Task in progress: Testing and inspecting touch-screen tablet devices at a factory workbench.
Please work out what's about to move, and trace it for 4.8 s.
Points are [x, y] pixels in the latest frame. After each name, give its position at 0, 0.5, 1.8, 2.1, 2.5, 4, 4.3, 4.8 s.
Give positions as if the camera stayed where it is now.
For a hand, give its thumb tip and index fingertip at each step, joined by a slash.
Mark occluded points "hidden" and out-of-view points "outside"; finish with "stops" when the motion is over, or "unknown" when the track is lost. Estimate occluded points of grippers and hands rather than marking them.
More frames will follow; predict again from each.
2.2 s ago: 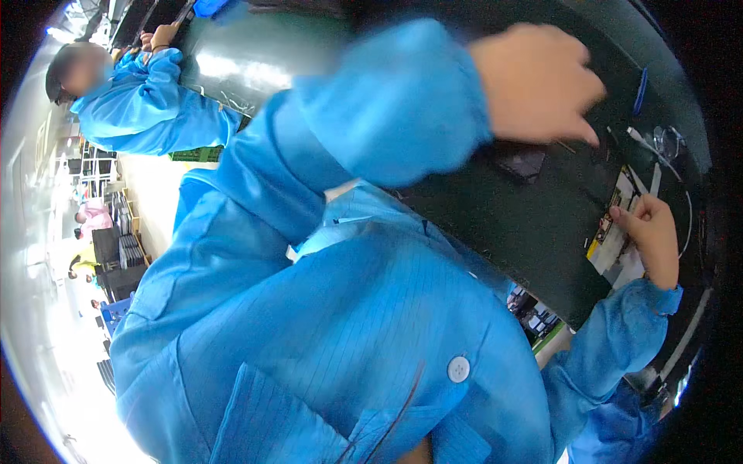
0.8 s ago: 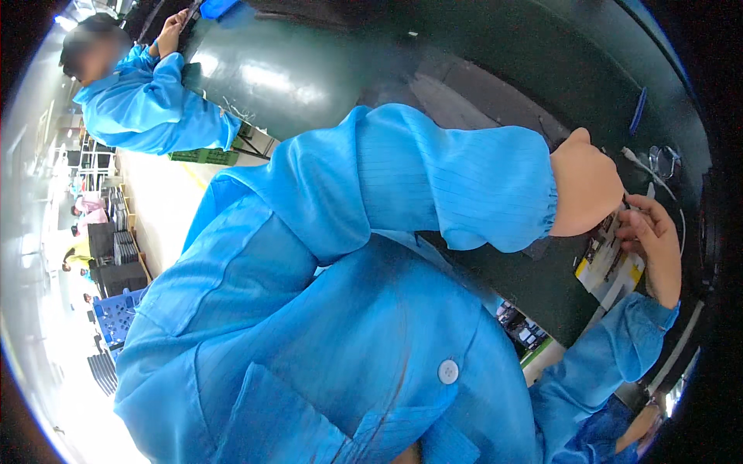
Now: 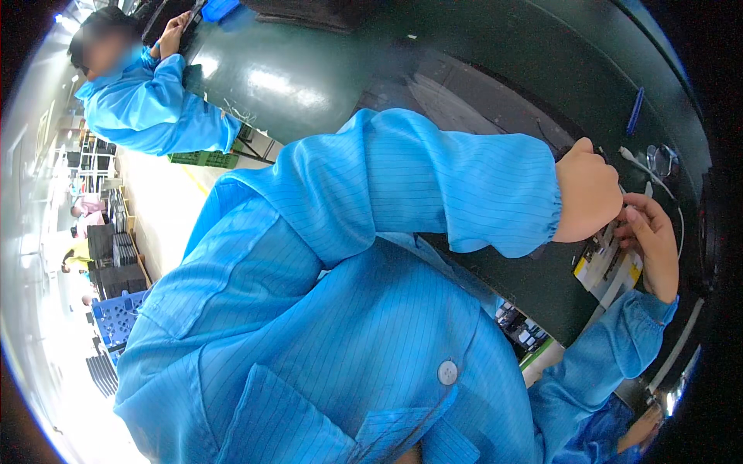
black touch-screen tablet: [476, 114] [476, 114] [487, 151] [483, 133] [503, 124] [497, 121] [485, 127] [504, 129]
small silver USB drive: [622, 204] [617, 218] [589, 227] stops
clear protective film: hidden hidden [480, 147] [464, 126] [496, 122] [501, 122] [463, 115] hidden
left hand: [593, 213]/[589, 208] [594, 212]/[589, 207] [382, 97]/[381, 69] [341, 36]/[378, 28] [444, 35]/[457, 29] [435, 2]/[473, 34] [420, 9]/[457, 30] [399, 54]/[426, 52]
right hand: [629, 208]/[623, 200] [613, 225]/[622, 229] [643, 214]/[642, 210] [651, 215]/[654, 209] [480, 219]/[543, 182] outside [432, 10]/outside [363, 94]/[350, 69]

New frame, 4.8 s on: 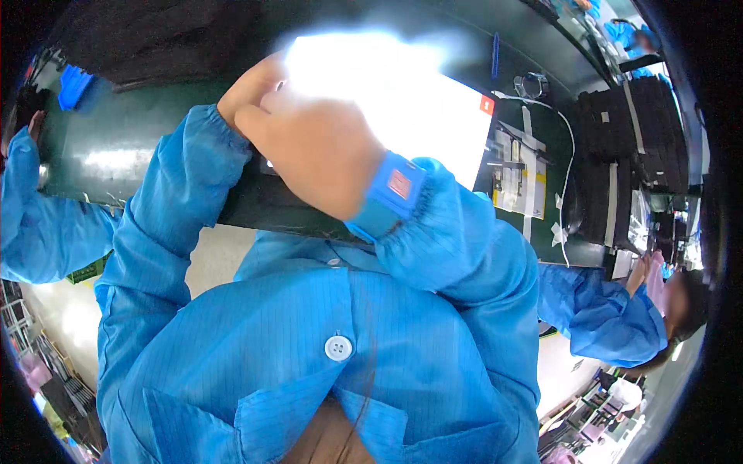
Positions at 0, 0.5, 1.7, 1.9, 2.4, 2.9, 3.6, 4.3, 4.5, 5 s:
black touch-screen tablet: [395, 116] [403, 118] [390, 120] [386, 119] [390, 124] [390, 130] [392, 117] [397, 128] [375, 116] [386, 114]
clear protective film: hidden hidden [438, 115] [444, 108] [449, 107] [447, 130] [501, 123] [448, 112] [387, 113] hidden
left hand: [292, 82]/[315, 71] [354, 86]/[343, 55] [345, 73]/[343, 68] [315, 18]/[342, 46] [302, 11]/[360, 52] [332, 65]/[348, 66] [359, 57]/[364, 58] [352, 37]/[363, 52] [311, 18]/[357, 49] [309, 26]/[341, 52]
right hand: [275, 134]/[255, 113] [464, 319]/[475, 250] [474, 190]/[478, 135] [500, 147]/[520, 87] [492, 71]/[480, 47] [500, 179]/[499, 154] [588, 82]/[565, 54] [470, 94]/[479, 45] [413, 145]/[400, 93] [435, 197]/[441, 145]

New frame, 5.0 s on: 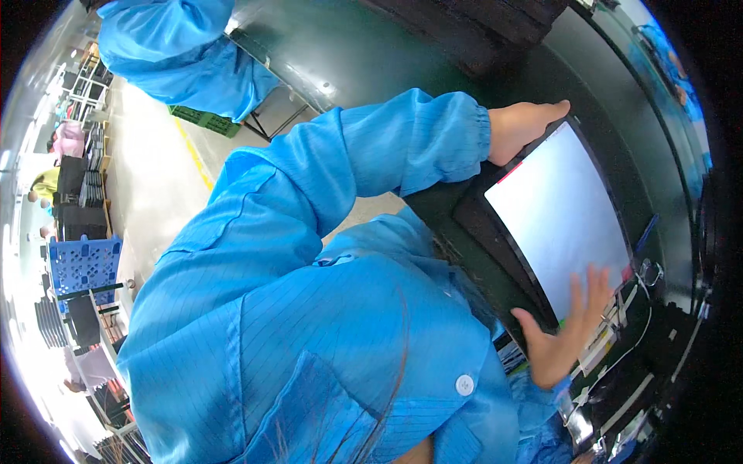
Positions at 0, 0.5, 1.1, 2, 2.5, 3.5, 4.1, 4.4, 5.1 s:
black touch-screen tablet: [561, 218] [565, 218] [566, 216] [564, 213] [560, 203] [559, 202] [565, 202] stops
small silver USB drive: [594, 320] [594, 320] [594, 320] [594, 320] [612, 304] [602, 306] [611, 303] [611, 303] [617, 301]
left hand: [562, 107]/[567, 146] [563, 104]/[560, 137] [564, 98]/[566, 136] [558, 89]/[567, 127] [539, 72]/[553, 116] [540, 73]/[555, 119] [548, 80]/[563, 127] [554, 82]/[564, 123] [551, 78]/[562, 121]
right hand: [542, 304]/[580, 274] [578, 307]/[637, 305] [568, 312]/[557, 324] [619, 289]/[630, 276] [616, 295]/[619, 281] [600, 297]/[606, 291] [628, 371]/[634, 365] [620, 374]/[626, 372] [618, 302]/[629, 289]

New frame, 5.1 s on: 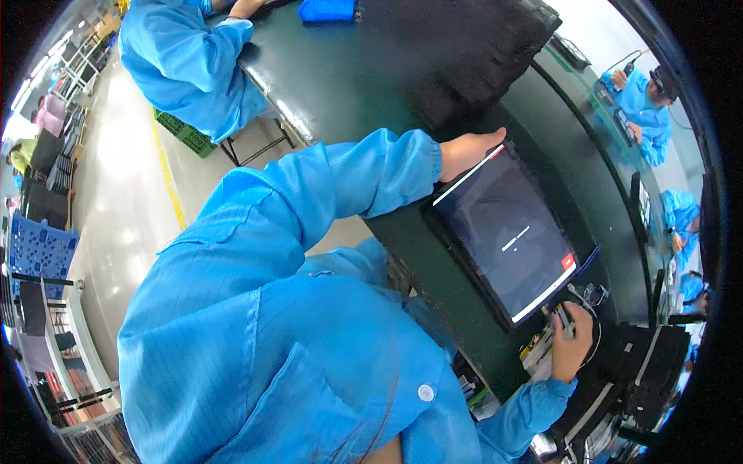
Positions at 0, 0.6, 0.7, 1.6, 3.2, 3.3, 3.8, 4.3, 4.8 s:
right hand: [561, 319]/[570, 306] [538, 310]/[549, 303] [537, 311]/[549, 303] [546, 304]/[541, 301] [576, 385]/[581, 384] [578, 373]/[588, 369] [548, 317]/[583, 304] [548, 307]/[557, 298] [560, 310]/[569, 305]

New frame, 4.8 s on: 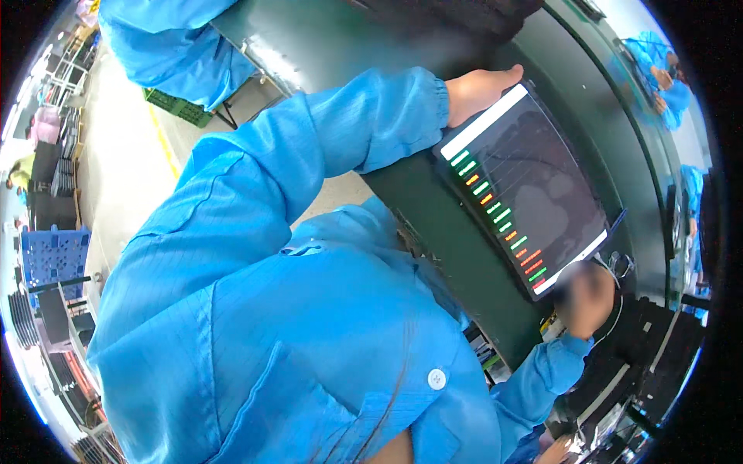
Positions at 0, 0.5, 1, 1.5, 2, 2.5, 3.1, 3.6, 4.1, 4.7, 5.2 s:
black touch-screen tablet: [527, 189] [527, 185] [527, 189] [519, 188] [511, 188] [518, 191] [526, 188] [536, 192] [538, 186] [532, 183] [532, 181]
white charging cable: [620, 299] [614, 302] [614, 302] [632, 315] [639, 326] [632, 323] [613, 317] hidden hidden hidden [608, 299]
left hand: [518, 71]/[525, 108] [521, 77]/[528, 108] [521, 74]/[525, 111] [502, 69]/[518, 111] [499, 66]/[510, 106] [505, 70]/[519, 112] [513, 73]/[524, 114] [528, 80]/[528, 115] [526, 77]/[523, 106] [518, 74]/[513, 99] [522, 72]/[515, 95]
right hand: [581, 277]/[590, 272] [525, 285]/[530, 289] [603, 268]/[610, 260] [570, 285]/[573, 276] [565, 284]/[570, 276] [565, 278]/[568, 272] [565, 273]/[573, 265] [571, 272]/[579, 263] [578, 265]/[582, 256] [604, 259]/[618, 247] [563, 269]/[606, 240]

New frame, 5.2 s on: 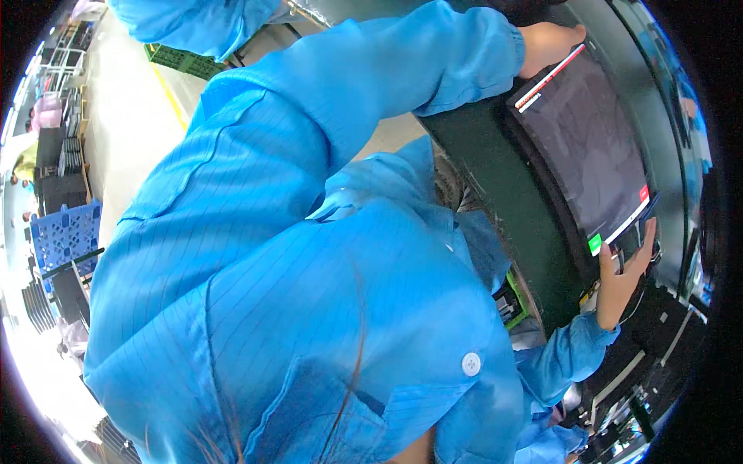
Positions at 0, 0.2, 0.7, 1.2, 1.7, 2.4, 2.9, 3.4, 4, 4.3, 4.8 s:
black touch-screen tablet: [586, 145] [585, 142] [582, 151] [581, 150] [579, 147] [586, 149] [593, 152] [606, 199] [591, 174] [580, 151] [593, 105]
small silver USB drive: [615, 259] [615, 259] [615, 259] [615, 259] [615, 259] [619, 268] [626, 262] [649, 239] stops
blue pen: [648, 202] [648, 202] [648, 202] [648, 202] [648, 202] [648, 202] [648, 202] [648, 202] [650, 205] [656, 205] [652, 224]
left hand: [583, 31]/[570, 52] [580, 30]/[566, 50] [576, 27]/[583, 62] [570, 31]/[581, 68] [562, 27]/[576, 64] unknown
right hand: [612, 243]/[653, 222] [611, 243]/[651, 222] [626, 276]/[625, 272] [621, 278]/[621, 273] [623, 287]/[635, 277] [605, 272]/[614, 271] [611, 266]/[621, 269] [641, 279]/[656, 250] [655, 207]/[672, 194] [666, 193]/[668, 179] [664, 200]/[641, 189]

